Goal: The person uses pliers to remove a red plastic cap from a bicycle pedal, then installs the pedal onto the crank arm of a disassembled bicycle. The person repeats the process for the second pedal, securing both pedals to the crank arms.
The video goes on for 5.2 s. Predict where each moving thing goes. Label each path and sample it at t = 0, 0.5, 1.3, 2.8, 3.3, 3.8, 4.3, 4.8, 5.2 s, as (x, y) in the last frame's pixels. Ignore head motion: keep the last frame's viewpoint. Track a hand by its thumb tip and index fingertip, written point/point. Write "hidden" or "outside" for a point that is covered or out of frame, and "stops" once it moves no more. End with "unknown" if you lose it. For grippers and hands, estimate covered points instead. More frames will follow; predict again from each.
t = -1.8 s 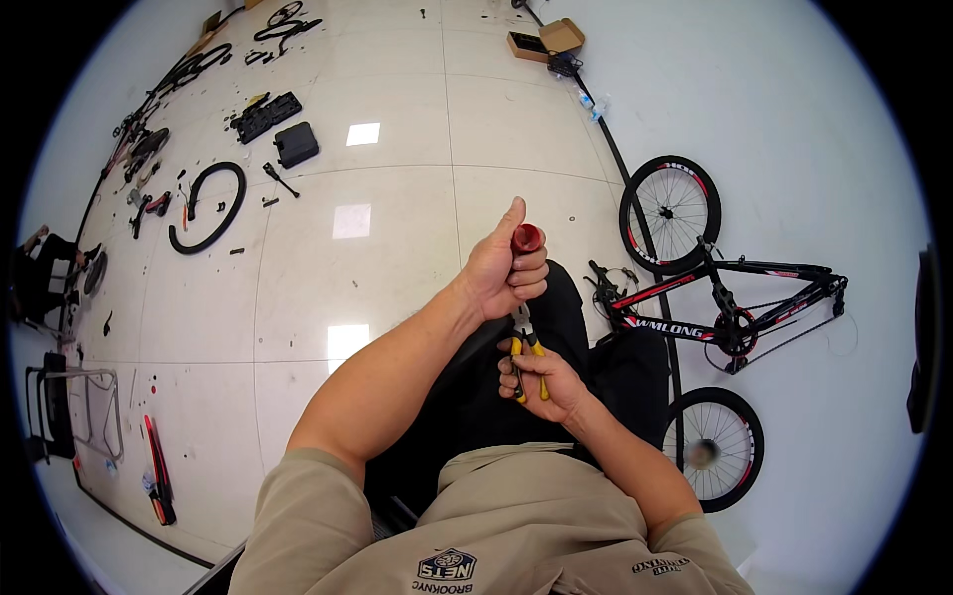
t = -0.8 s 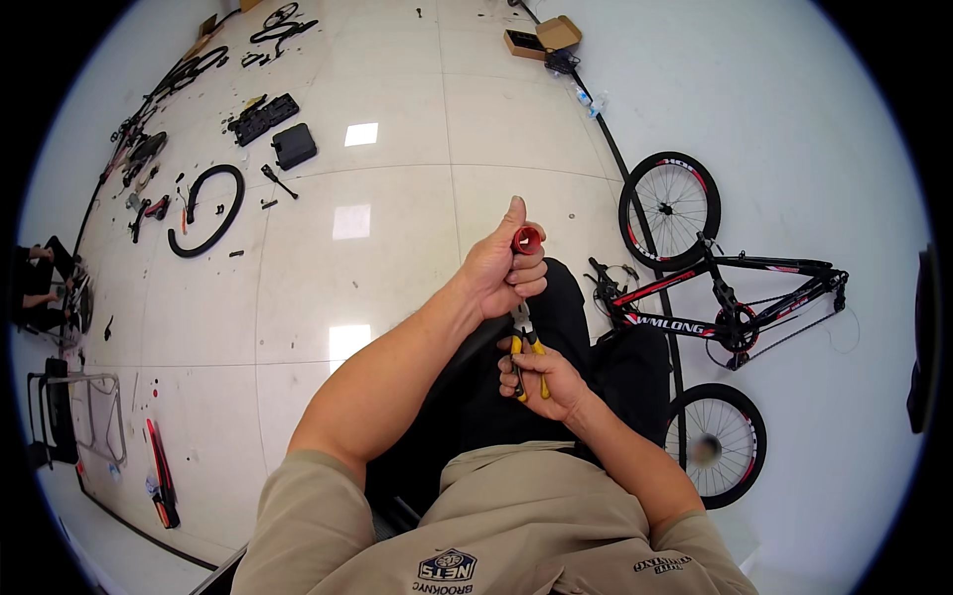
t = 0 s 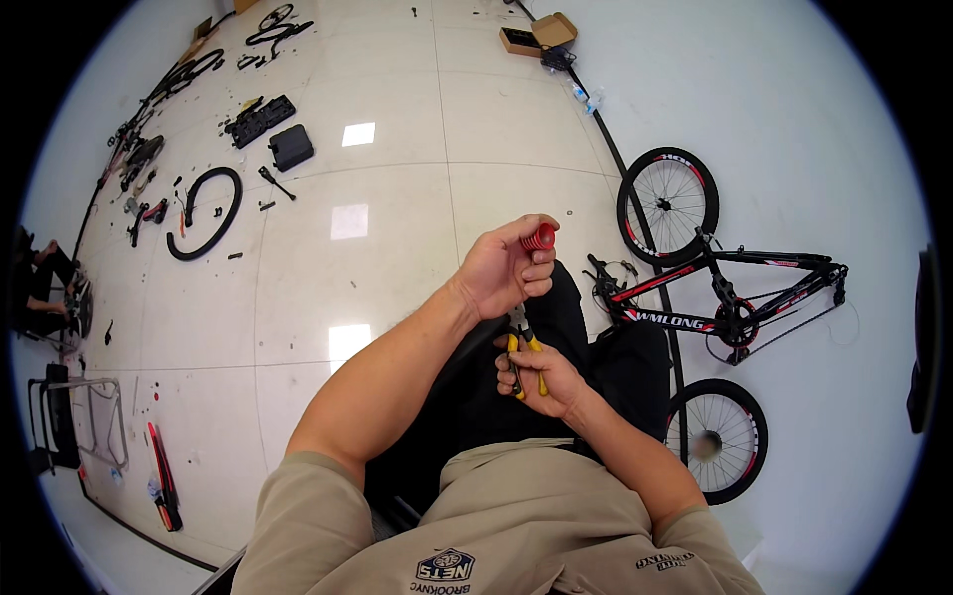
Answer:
red ribbed cylindrical part: (539, 238) (515, 242) (533, 248) (523, 227) (526, 234) (517, 233) (511, 228) (504, 237) (516, 245)
yellow-handled pliers: (521, 338) (520, 338) (520, 338) (507, 335) (499, 336) (561, 311) (684, 388) hidden hidden
left hand: (525, 202)/(553, 233) (518, 204)/(527, 249) (530, 223)/(547, 222) (515, 226)/(525, 214) (518, 234)/(527, 220) (508, 220)/(521, 217) (504, 209)/(527, 221) (511, 209)/(537, 224) (510, 203)/(531, 236)
right hand: (515, 352)/(502, 342) (513, 353)/(500, 343) (512, 352)/(501, 343) (501, 351)/(490, 344) (491, 349)/(480, 343) (553, 320)/(541, 306) (696, 383)/(694, 383) (656, 421)/(656, 426) (650, 426)/(654, 430)

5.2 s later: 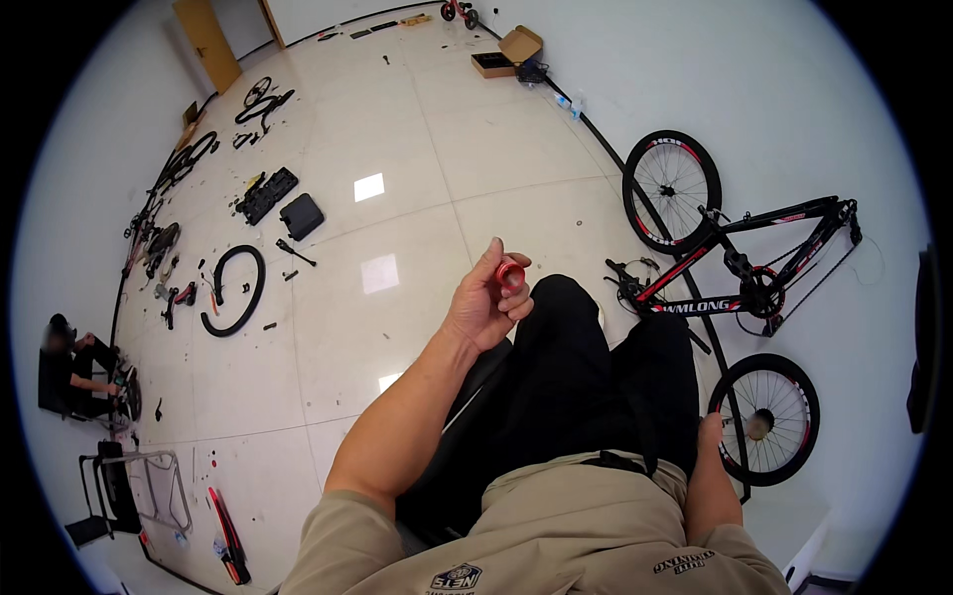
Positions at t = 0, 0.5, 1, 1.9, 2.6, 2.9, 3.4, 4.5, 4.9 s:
red ribbed cylindrical part: (509, 275) (508, 272) (506, 282) (508, 270) (510, 262) (511, 259) (516, 266) (538, 289) (542, 289)
yellow-handled pliers: hidden hidden hidden hidden hidden (741, 377) (596, 320) (588, 311) (588, 311)
left hand: (494, 237)/(522, 263) (498, 239)/(523, 265) (501, 243)/(522, 266) (499, 240)/(520, 265) (493, 248)/(514, 244) (505, 250)/(521, 241) (500, 248)/(535, 252) (521, 279)/(544, 286) (529, 284)/(556, 278)
right hand: (699, 418)/(704, 421) (702, 420)/(705, 423) (701, 418)/(705, 421) (707, 417)/(705, 420) (707, 409)/(705, 411) (736, 370)/(735, 369) (596, 339)/(585, 335) (609, 346)/(603, 283) (611, 350)/(602, 289)

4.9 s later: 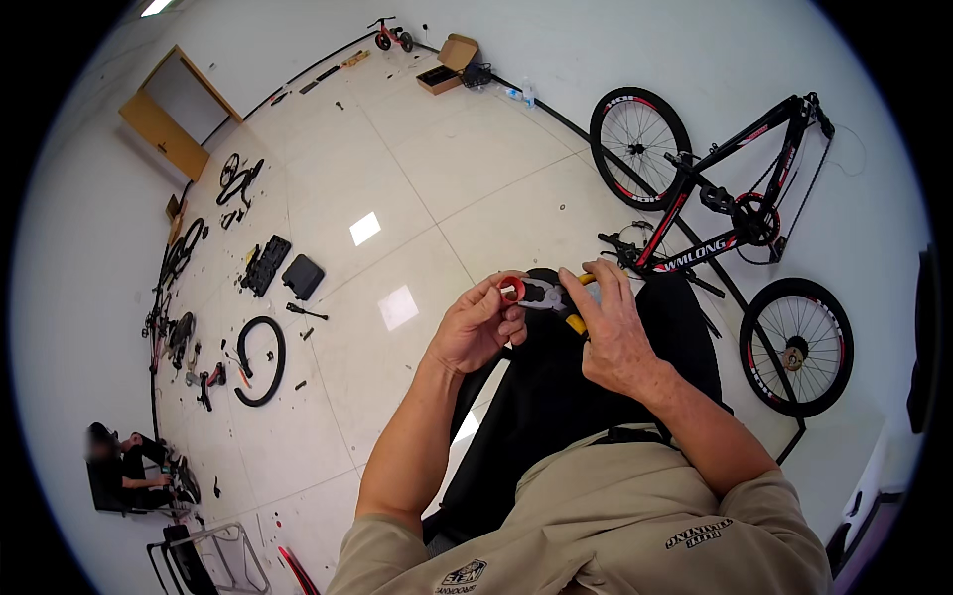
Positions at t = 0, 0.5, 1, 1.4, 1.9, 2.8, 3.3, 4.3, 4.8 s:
red ribbed cylindrical part: (511, 290) (504, 285) (495, 273) (497, 275) (491, 273) (473, 360) (472, 360) (456, 348) (467, 352)
yellow-handled pliers: (563, 297) (588, 301) (549, 296) (544, 287) (555, 298) (522, 342) (506, 360) (536, 334) (525, 342)
left hand: (495, 290)/(523, 275) (489, 280)/(501, 264) (481, 275)/(490, 259) (485, 273)/(496, 264) (490, 276)/(491, 261) (480, 369)/(463, 355) (482, 367)/(463, 356) (459, 353)/(453, 335) (475, 364)/(463, 335)
right hand: (599, 328)/(569, 273) (598, 340)/(579, 311) (559, 335)/(544, 321) (549, 335)/(558, 281) (555, 328)/(561, 298) (519, 393)/(523, 334) (523, 395)/(524, 336) (542, 369)/(546, 325) (534, 382)/(535, 336)

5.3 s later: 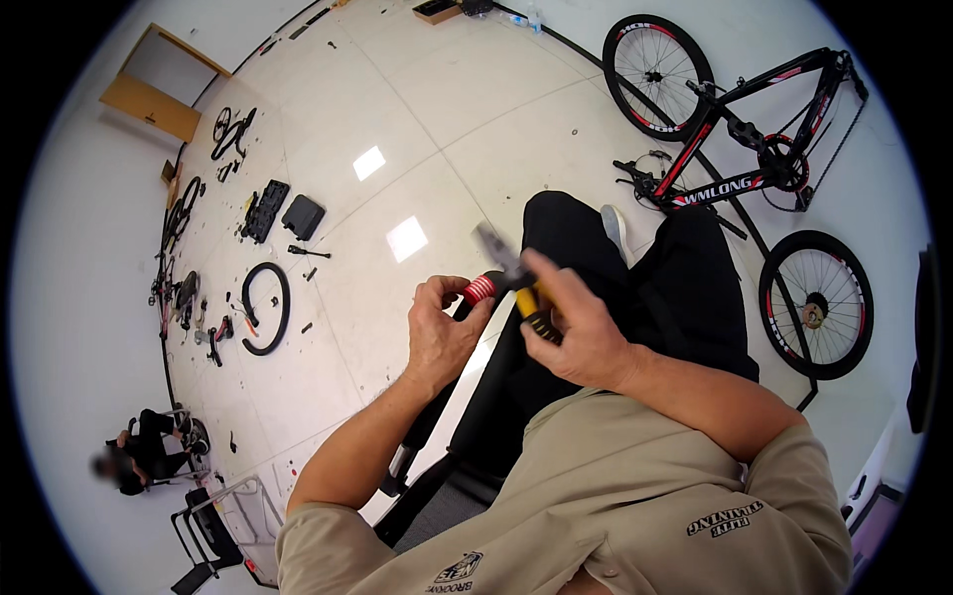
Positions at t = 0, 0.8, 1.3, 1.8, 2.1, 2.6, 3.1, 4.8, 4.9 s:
red ribbed cylindrical part: (478, 290) (478, 289) (483, 291) (482, 291) (486, 291) (481, 291) (486, 286) (426, 188) (441, 207)
yellow-handled pliers: (520, 286) (513, 293) (522, 296) (520, 298) (522, 293) (523, 269) (528, 282) (489, 239) (508, 262)
left hand: (487, 301)/(461, 287) (486, 299)/(464, 288) (495, 294)/(478, 279) (489, 299)/(471, 275) (490, 300)/(473, 281) (487, 298)/(470, 282) (496, 293)/(475, 283) (424, 206)/(444, 225) (423, 196)/(443, 215)
right hand: (531, 332)/(527, 262) (533, 333)/(528, 271) (534, 340)/(532, 281) (533, 340)/(530, 280) (535, 330)/(538, 273) (530, 322)/(540, 260) (521, 330)/(529, 277) (505, 291)/(492, 271) (516, 302)/(502, 280)

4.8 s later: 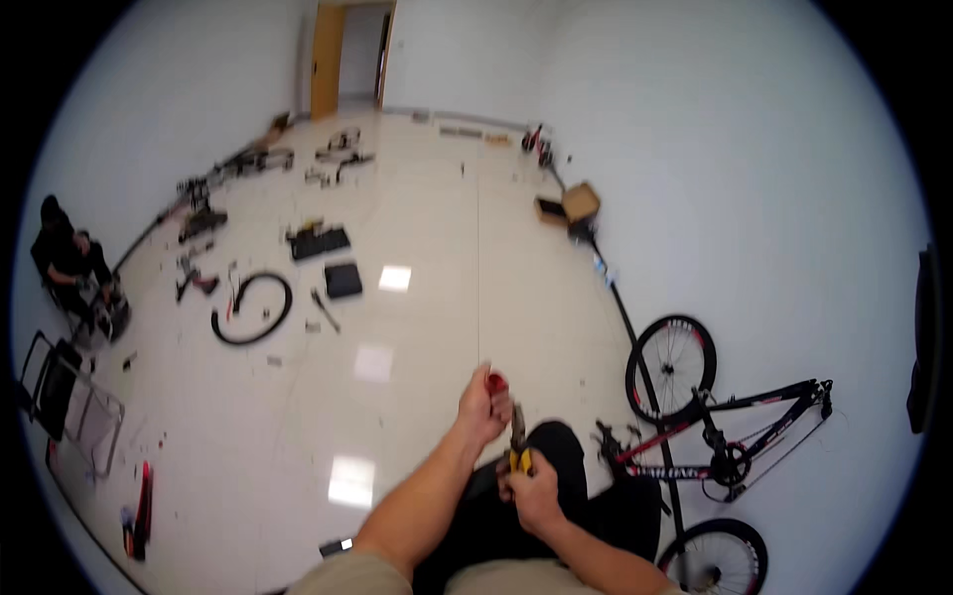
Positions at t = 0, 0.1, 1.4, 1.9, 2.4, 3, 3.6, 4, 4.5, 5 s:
red ribbed cylindrical part: (496, 384) (497, 404) (499, 411) (493, 411) (486, 405) (501, 400) (513, 402) (506, 399) (534, 429) (539, 457)
yellow-handled pliers: (518, 446) (521, 468) (513, 488) (503, 486) (490, 479) (513, 468) (520, 465) (530, 464) (550, 472) (567, 468)
left hand: (484, 394)/(491, 417) (489, 387)/(496, 410) (504, 384)/(508, 419) (496, 383)/(502, 419) (490, 375)/(493, 412) (499, 379)/(510, 393) (510, 398)/(511, 386) (501, 385)/(514, 397) (534, 438)/(538, 411) (532, 468)/(550, 438)
right hand: (507, 486)/(505, 468) (511, 497)/(508, 478) (501, 508)/(506, 489) (494, 506)/(500, 487) (486, 496)/(488, 478) (505, 478)/(506, 483) (509, 473)/(504, 476) (521, 471)/(515, 471) (541, 467)/(534, 470) (559, 456)/(536, 473)

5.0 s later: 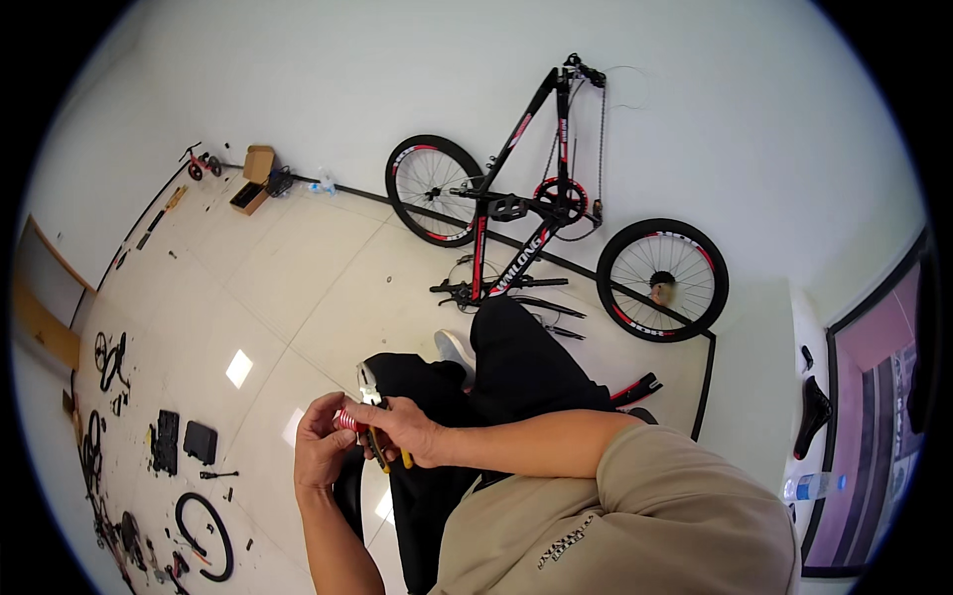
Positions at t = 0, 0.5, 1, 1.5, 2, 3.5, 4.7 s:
red ribbed cylindrical part: (345, 421) (350, 410) (346, 409) (352, 402) (355, 405) (379, 384) (392, 368)
yellow-handled pliers: (374, 403) (380, 396) (379, 393) (383, 387) (383, 389) (405, 370) (415, 371)
left hand: (353, 434)/(340, 394) (351, 426)/(353, 407) (355, 420)/(361, 401) (351, 413)/(364, 399) (356, 417)/(363, 400) (365, 393)/(369, 387) (366, 366)/(371, 366)
right hand: (351, 408)/(361, 433) (351, 409)/(364, 425) (353, 398)/(360, 415) (357, 406)/(366, 398) (358, 406)/(363, 397) (385, 391)/(386, 375) (396, 351)/(389, 367)

